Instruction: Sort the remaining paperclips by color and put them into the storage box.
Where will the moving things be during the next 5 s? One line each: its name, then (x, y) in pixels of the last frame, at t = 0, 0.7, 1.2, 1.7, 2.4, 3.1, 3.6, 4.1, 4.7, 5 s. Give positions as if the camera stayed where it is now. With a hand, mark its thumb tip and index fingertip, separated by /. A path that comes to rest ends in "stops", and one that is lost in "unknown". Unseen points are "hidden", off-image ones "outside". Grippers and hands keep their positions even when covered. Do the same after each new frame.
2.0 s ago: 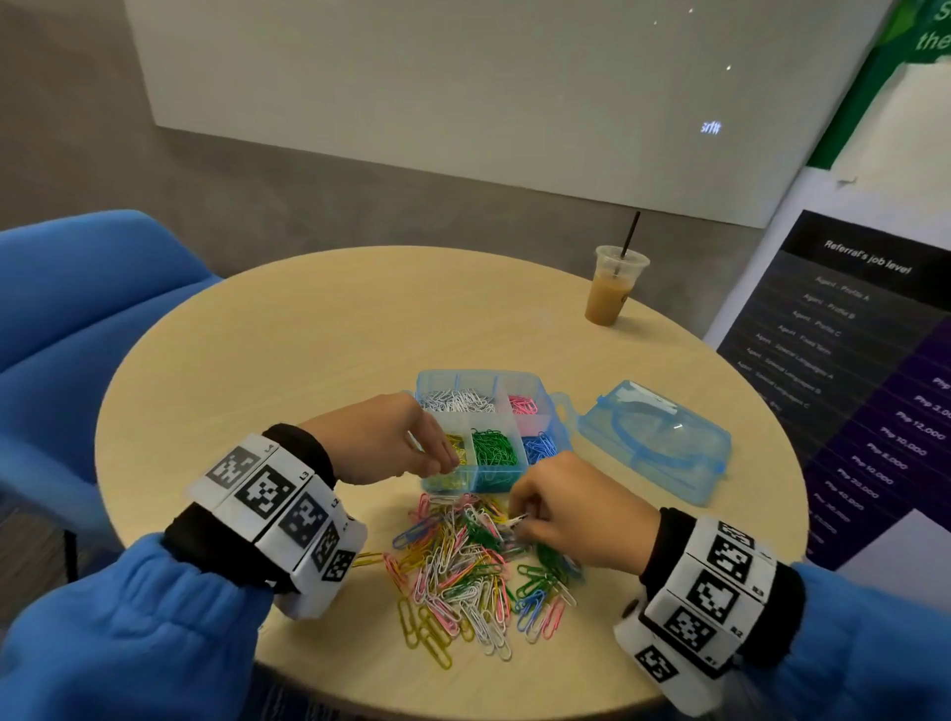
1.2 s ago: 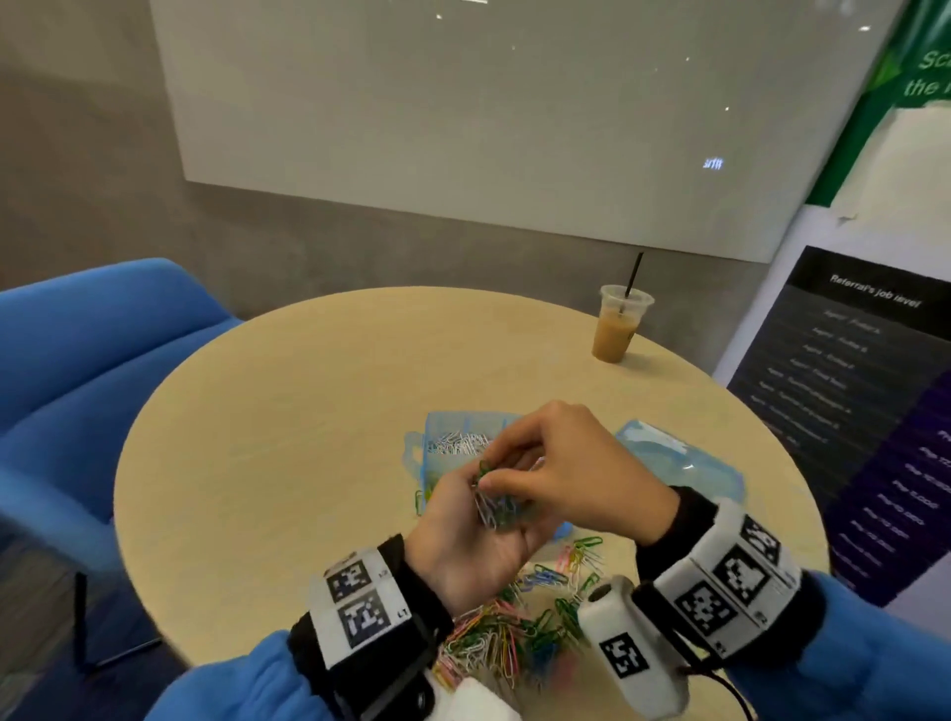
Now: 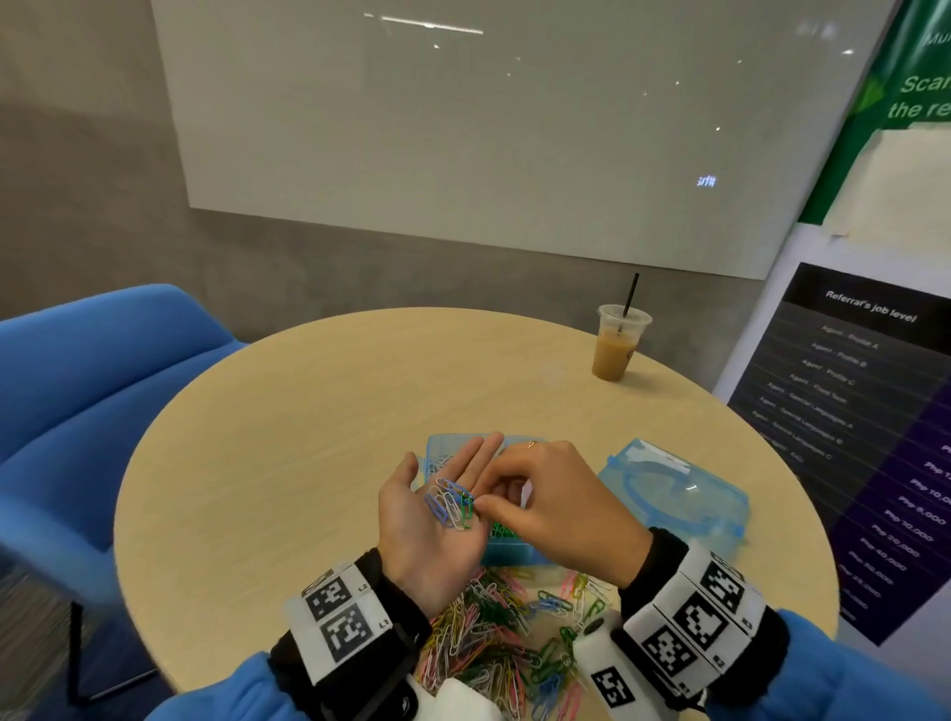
bunch of mixed-color paperclips: (450, 504) (432, 510) (436, 501) (447, 496) (458, 501) (454, 507) (460, 505) (457, 502) (457, 490) (442, 477)
green paperclip: (467, 505) (499, 452) hidden hidden hidden hidden hidden hidden hidden hidden
left hand: (420, 444)/(490, 441) (405, 459)/(458, 450) (410, 442)/(476, 438) (405, 431)/(486, 438) (415, 438)/(494, 446) (424, 441)/(509, 449) (427, 445)/(505, 452) (420, 446)/(495, 452) (432, 449)/(514, 460) (419, 439)/(490, 447)
right hand: (473, 497)/(474, 501) (514, 451)/(510, 458) (456, 509)/(476, 524) (474, 483)/(480, 490) (528, 474)/(539, 480) (466, 490)/(472, 501) (477, 482)/(478, 499) (537, 452)/(545, 479) (456, 496)/(451, 493) (444, 481)/(447, 489)

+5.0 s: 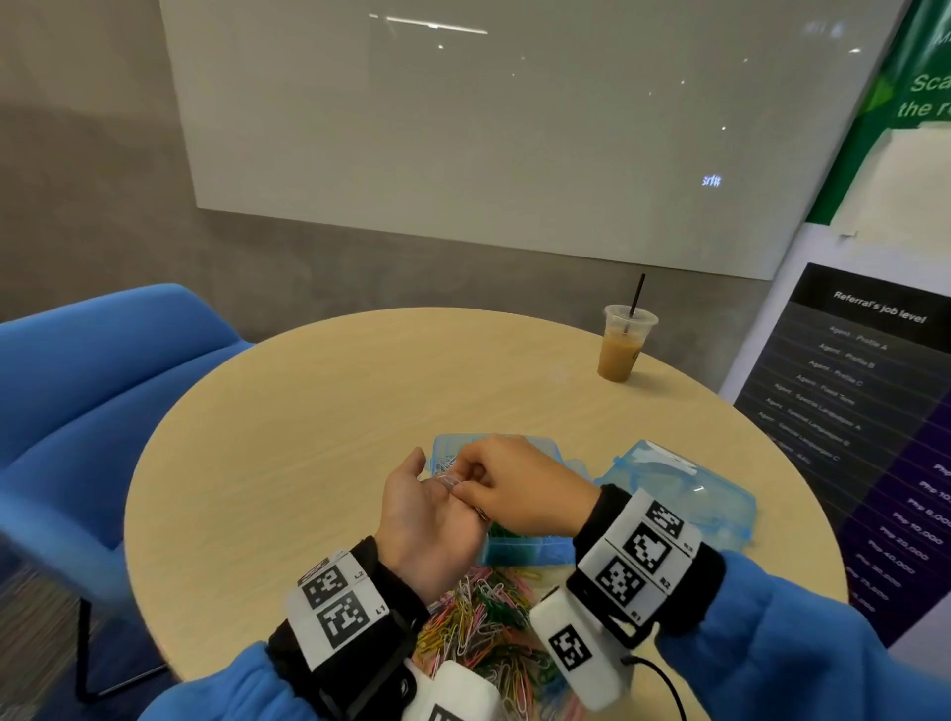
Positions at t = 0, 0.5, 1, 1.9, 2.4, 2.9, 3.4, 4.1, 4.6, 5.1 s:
bunch of mixed-color paperclips: (449, 477) (488, 410) hidden hidden hidden hidden hidden hidden hidden hidden
bunch of green and white paperclips: hidden hidden hidden (604, 642) (588, 604) (583, 583) (554, 582) (580, 566) (596, 558) (586, 555)
white paperclip: hidden hidden hidden hidden hidden hidden hidden (539, 493) (531, 471) hidden
left hand: (427, 440)/(496, 447) (404, 440)/(452, 454) (470, 416)/(497, 421) (604, 650)/(605, 615) (566, 611)/(559, 603) (572, 582)/(565, 577) (550, 547)/(566, 554) (528, 493)/(531, 491) (531, 471)/(530, 474) (500, 466)/(500, 471)
right hand: (451, 481)/(454, 490) (487, 417)/(480, 428) (528, 485)/(528, 490) (647, 579)/(650, 563) (633, 569)/(629, 589) (588, 533)/(526, 567) (589, 524)/(516, 551) (621, 507)/(544, 532) (636, 501)/(559, 527) (646, 498)/(559, 526)

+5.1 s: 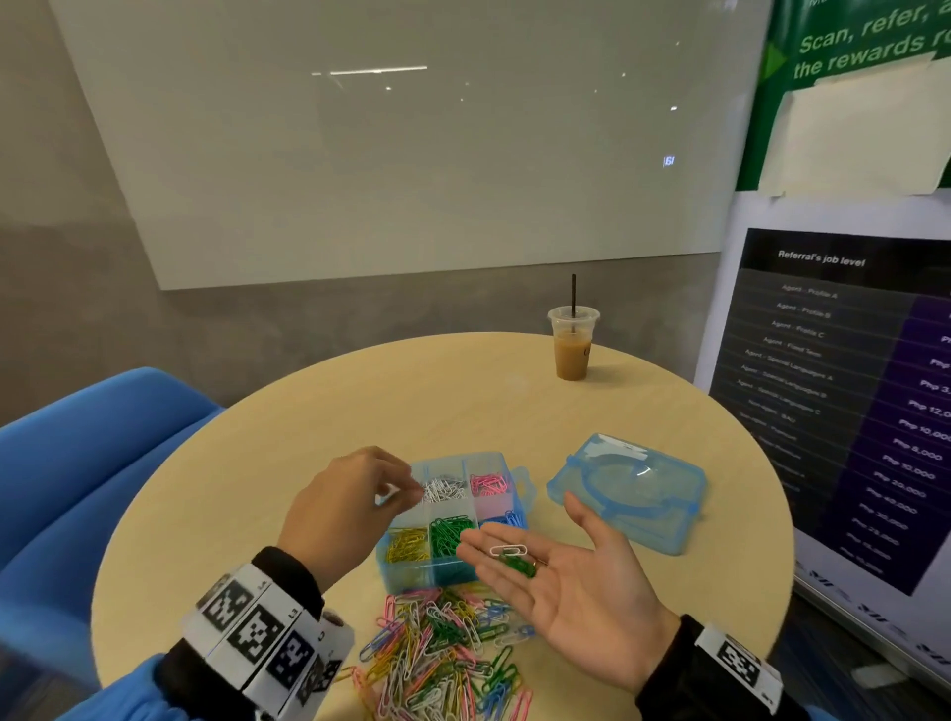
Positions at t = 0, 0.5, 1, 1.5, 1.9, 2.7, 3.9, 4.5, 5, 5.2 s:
bunch of green and white paperclips: (514, 559) (496, 574) (524, 555) hidden hidden hidden hidden hidden hidden hidden
left hand: (426, 489)/(430, 493) (488, 555)/(479, 551) (437, 460)/(431, 465) (421, 502)/(424, 501) (361, 643)/(373, 598) (467, 634)/(469, 602) (438, 505)/(440, 506) (408, 624)/(405, 626) (438, 599)/(432, 589) (447, 590)/(439, 584)
right hand: (561, 494)/(490, 535) (531, 488)/(452, 547) (558, 492)/(490, 528) (495, 398)/(459, 428) (496, 613)/(495, 594) (534, 599)/(529, 609) (464, 516)/(467, 505) (463, 619)/(460, 624) (455, 557)/(459, 553) (456, 536)/(463, 533)

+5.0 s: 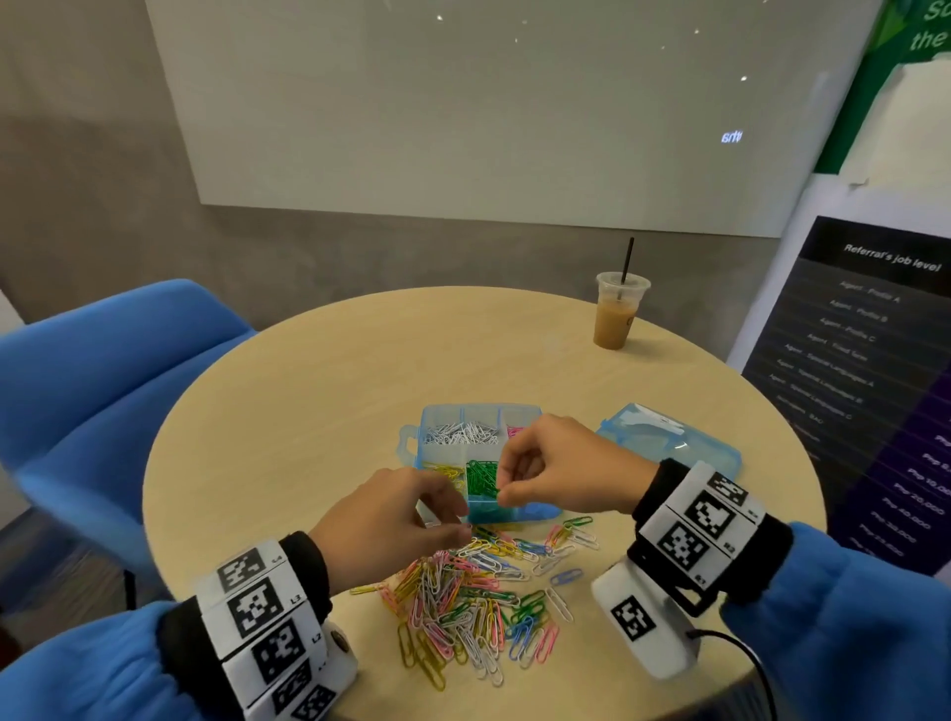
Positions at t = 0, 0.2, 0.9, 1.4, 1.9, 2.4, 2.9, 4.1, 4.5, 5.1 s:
green paperclip: hidden hidden hidden (552, 568) (541, 475) hidden hidden hidden hidden hidden
left hand: (479, 531)/(471, 522) (487, 525)/(478, 519) (484, 598)/(489, 562) (475, 567)/(479, 563) (480, 533)/(484, 521) (475, 484)/(473, 475) (477, 457)/(478, 449) (479, 519)/(512, 522) (479, 529)/(490, 532) (471, 526)/(470, 512)
right hand: (497, 495)/(501, 492) (498, 476)/(505, 475) (528, 627)/(517, 600) (552, 577)/(550, 569) (538, 486)/(540, 493) (520, 515)/(519, 522) (551, 581)/(545, 578) (597, 540)/(598, 542) (595, 538)/(598, 538) (574, 546)/(587, 536)

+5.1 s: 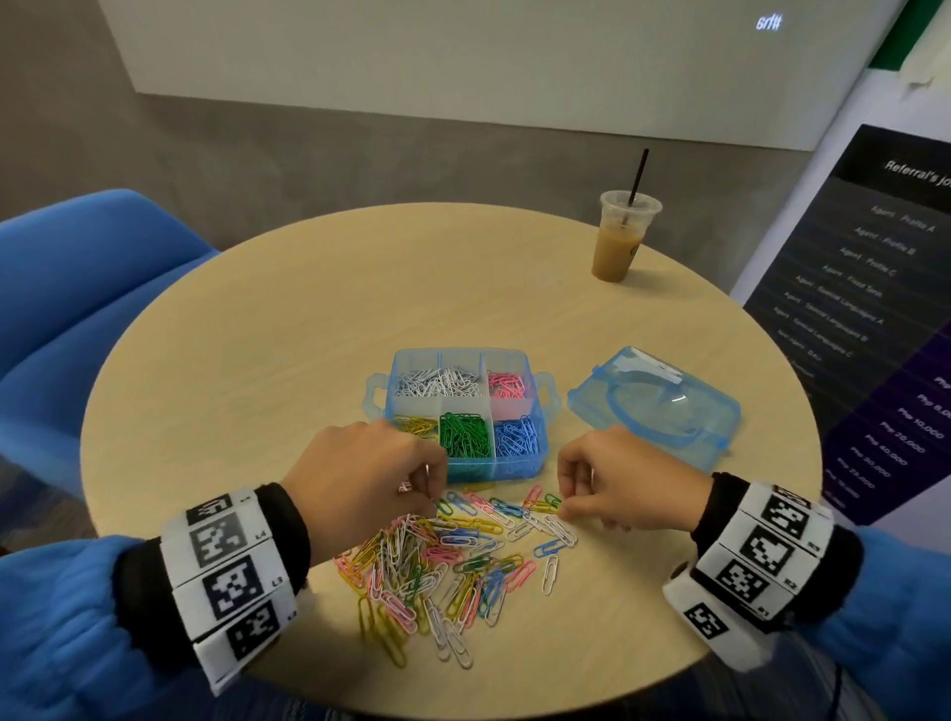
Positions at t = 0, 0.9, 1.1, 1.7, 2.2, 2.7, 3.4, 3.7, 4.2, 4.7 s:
left hand: (442, 493)/(442, 478) (433, 537)/(455, 501) (415, 504)/(431, 482) (375, 499)/(379, 489) (418, 509)/(423, 497) (412, 492)/(413, 490) (463, 428)/(458, 439) (457, 416)/(464, 416) (425, 509)/(433, 498) (420, 593)/(434, 559)
right hand: (554, 509)/(569, 499) (449, 499)/(422, 499) (462, 491)/(452, 506) (476, 511)/(481, 503) (483, 521)/(487, 518) (468, 458)/(480, 464) (461, 465)/(474, 467) (523, 485)/(537, 494) (503, 509)/(504, 510) (498, 502)/(510, 509)

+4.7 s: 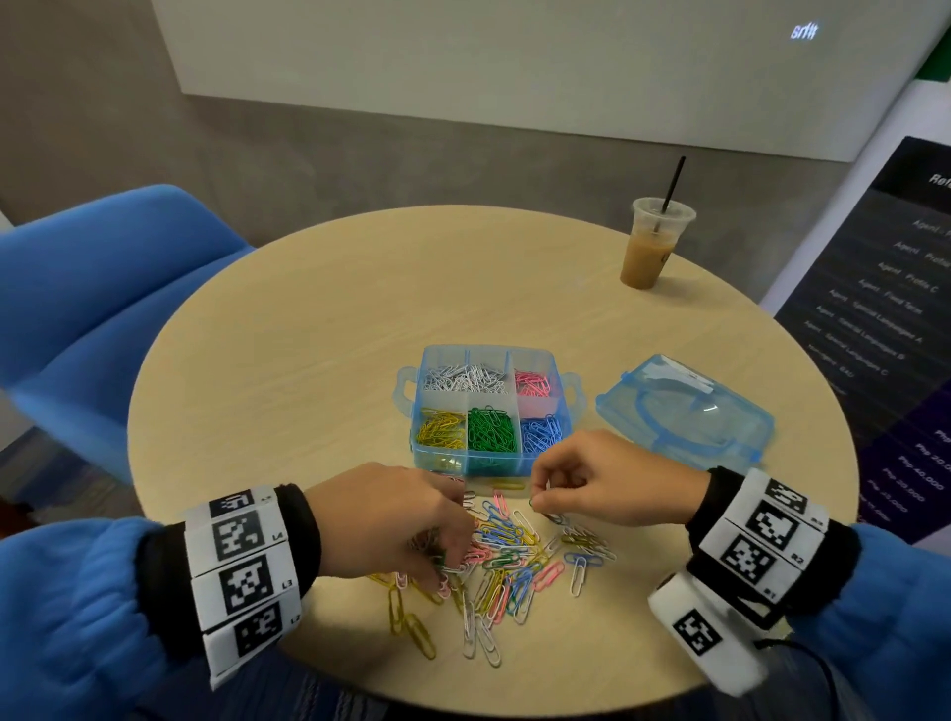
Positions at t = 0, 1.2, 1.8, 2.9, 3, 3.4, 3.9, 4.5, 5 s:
left hand: (449, 588)/(463, 555) (475, 458)/(480, 452) (455, 507)/(420, 489) (474, 492)/(458, 497) (477, 492)/(463, 493) (425, 494)/(406, 479) (348, 496)/(352, 484) (368, 483)/(376, 488) (469, 417)/(466, 418)
right hand: (528, 502)/(539, 510) (512, 532)/(506, 532) (493, 496)/(502, 498) (469, 485)/(464, 477) (468, 481)/(468, 478) (453, 508)/(483, 509) (471, 452)/(492, 470) (531, 433)/(552, 447) (506, 626)/(480, 583)

